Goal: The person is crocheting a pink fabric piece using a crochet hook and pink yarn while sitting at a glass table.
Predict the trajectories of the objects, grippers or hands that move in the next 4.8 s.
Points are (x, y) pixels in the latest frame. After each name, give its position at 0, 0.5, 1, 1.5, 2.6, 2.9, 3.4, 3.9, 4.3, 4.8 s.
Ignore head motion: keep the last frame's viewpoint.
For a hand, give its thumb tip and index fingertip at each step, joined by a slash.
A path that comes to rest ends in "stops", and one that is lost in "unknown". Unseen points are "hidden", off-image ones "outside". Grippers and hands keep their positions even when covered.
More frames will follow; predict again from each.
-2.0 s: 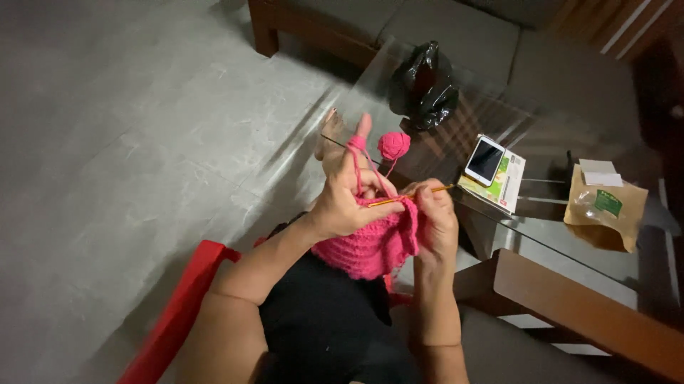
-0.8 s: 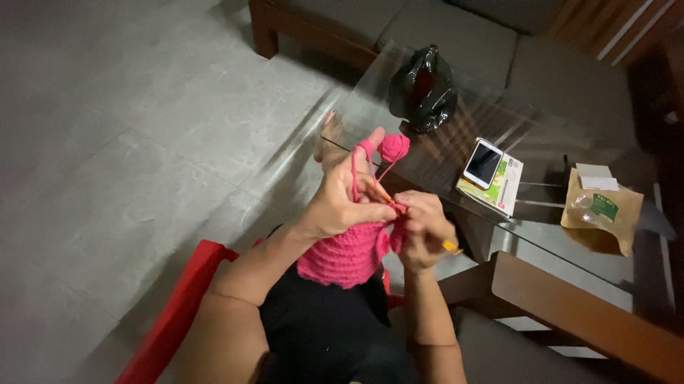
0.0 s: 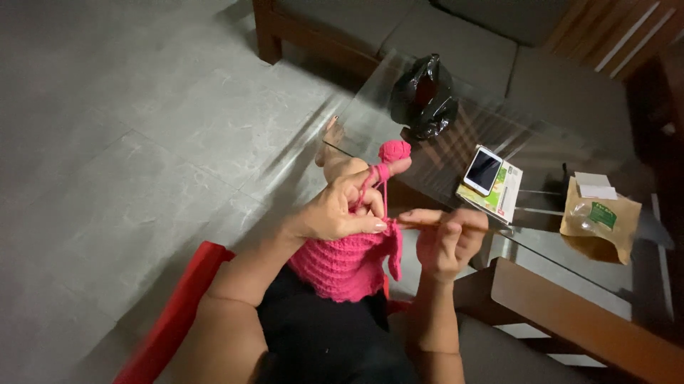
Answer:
pink crocheted fabric piece: (345, 261) (362, 258) (363, 252) (346, 255) (341, 257) (342, 262) (375, 246) (355, 269) (383, 266) (383, 263)
gold crochet hook: (430, 226) (422, 209) (406, 201) (424, 225) (449, 230) (450, 229) (436, 202) (431, 196) (449, 209) (433, 209)
left hand: (390, 228)/(403, 183) (399, 226)/(402, 160) (406, 212)/(400, 179) (394, 214)/(396, 151) (393, 238)/(410, 180) (378, 242)/(415, 199) (394, 203)/(403, 172) (392, 229)/(403, 178) (345, 175)/(352, 173) (353, 178)/(371, 129)
right hand: (463, 225)/(447, 230) (426, 203)/(426, 207) (400, 209)/(401, 215) (433, 235)/(425, 224) (462, 231)/(450, 240) (465, 229)/(454, 238) (448, 194)/(445, 199) (429, 187)/(423, 193) (457, 198)/(454, 198) (442, 201)/(437, 194)

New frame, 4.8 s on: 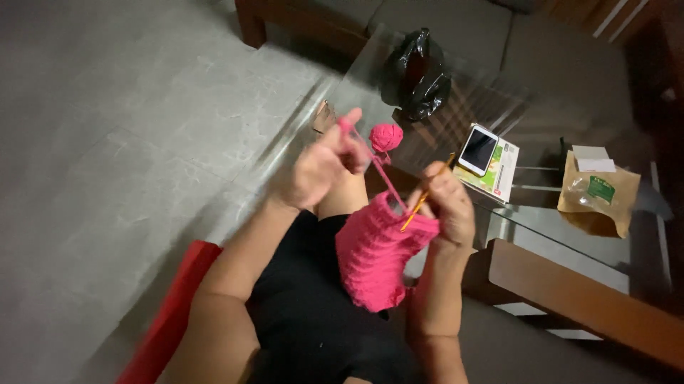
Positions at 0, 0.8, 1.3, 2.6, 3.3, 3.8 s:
pink crocheted fabric piece: (379, 250) (365, 251) (374, 237) (376, 225) (352, 239) (341, 245)
gold crochet hook: (427, 192) (394, 183) (405, 174) (427, 186) (440, 198) (426, 183)
left hand: (342, 165)/(358, 112) (368, 185)/(364, 183) (373, 237)/(376, 159) (383, 193)/(381, 157) (391, 219)/(391, 202) (381, 222)/(386, 195)
right hand: (437, 183)/(432, 175) (397, 167)/(398, 169) (411, 164)/(408, 169) (421, 180)/(423, 188) (449, 192)/(452, 195) (436, 171)/(438, 177)

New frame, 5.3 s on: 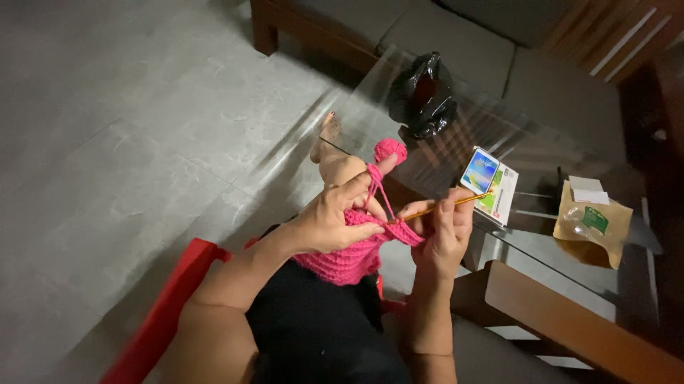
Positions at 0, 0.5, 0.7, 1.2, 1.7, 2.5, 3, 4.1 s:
pink crocheted fabric piece: (348, 253) (361, 248) (368, 246) (346, 252) (329, 258) (349, 239) (365, 242) (340, 261)
gold crochet hook: (440, 207) (427, 223) (426, 238) (394, 217) (418, 251) (414, 205) (413, 213) (442, 227)
left hand: (383, 233)/(395, 162) (379, 224)/(394, 187) (378, 208)/(388, 186) (387, 207)/(378, 145) (376, 217)/(381, 151) (389, 218)/(395, 160) (396, 203)/(395, 179) (377, 221)/(399, 172)
right hand: (448, 199)/(451, 202) (438, 218)/(441, 224) (426, 232)/(418, 225) (382, 233)/(393, 237) (408, 253)/(401, 254) (419, 200)/(428, 208) (400, 207)/(415, 221) (446, 220)/(450, 229)

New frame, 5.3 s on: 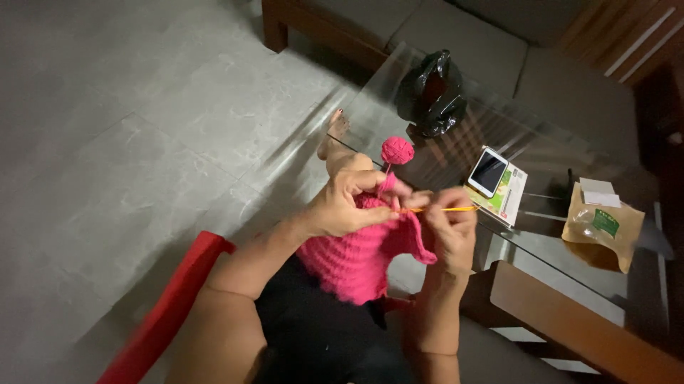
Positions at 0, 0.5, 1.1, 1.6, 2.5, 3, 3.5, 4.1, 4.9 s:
pink crocheted fabric piece: (355, 256) (397, 217) (399, 265) (398, 259) (343, 192) (366, 259) (366, 259) (392, 254) (383, 267)
gold crochet hook: (433, 209) (434, 213) (458, 211) (464, 199) (430, 201) (438, 203) (450, 206) (473, 217) (466, 212)
left hand: (402, 215)/(410, 196) (409, 194)/(418, 182) (363, 180)/(371, 172) (312, 175)/(316, 160) (413, 190)/(412, 148) (403, 231)/(425, 178) (385, 211)/(390, 209) (393, 189)/(377, 180) (405, 231)/(405, 147)
right hand: (427, 207)/(438, 208) (423, 201)/(429, 214) (454, 205)/(460, 207) (456, 194)/(463, 197) (414, 190)/(417, 202) (436, 195)/(444, 201) (436, 202)/(442, 207) (458, 210)/(466, 218) (465, 209)/(462, 214)

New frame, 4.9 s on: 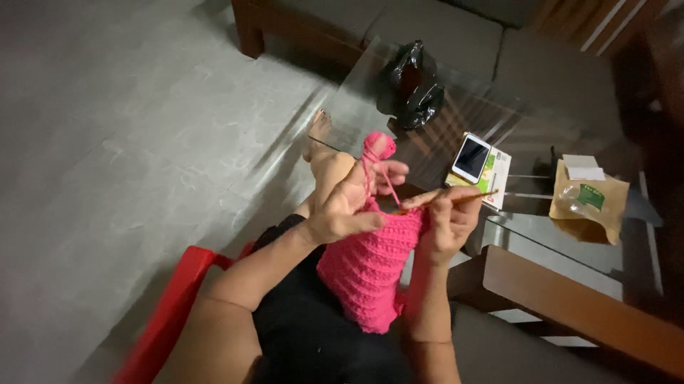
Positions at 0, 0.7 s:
pink crocheted fabric piece: (369, 265) (372, 248)
left hand: (387, 227)/(380, 142) (368, 175)/(396, 168)

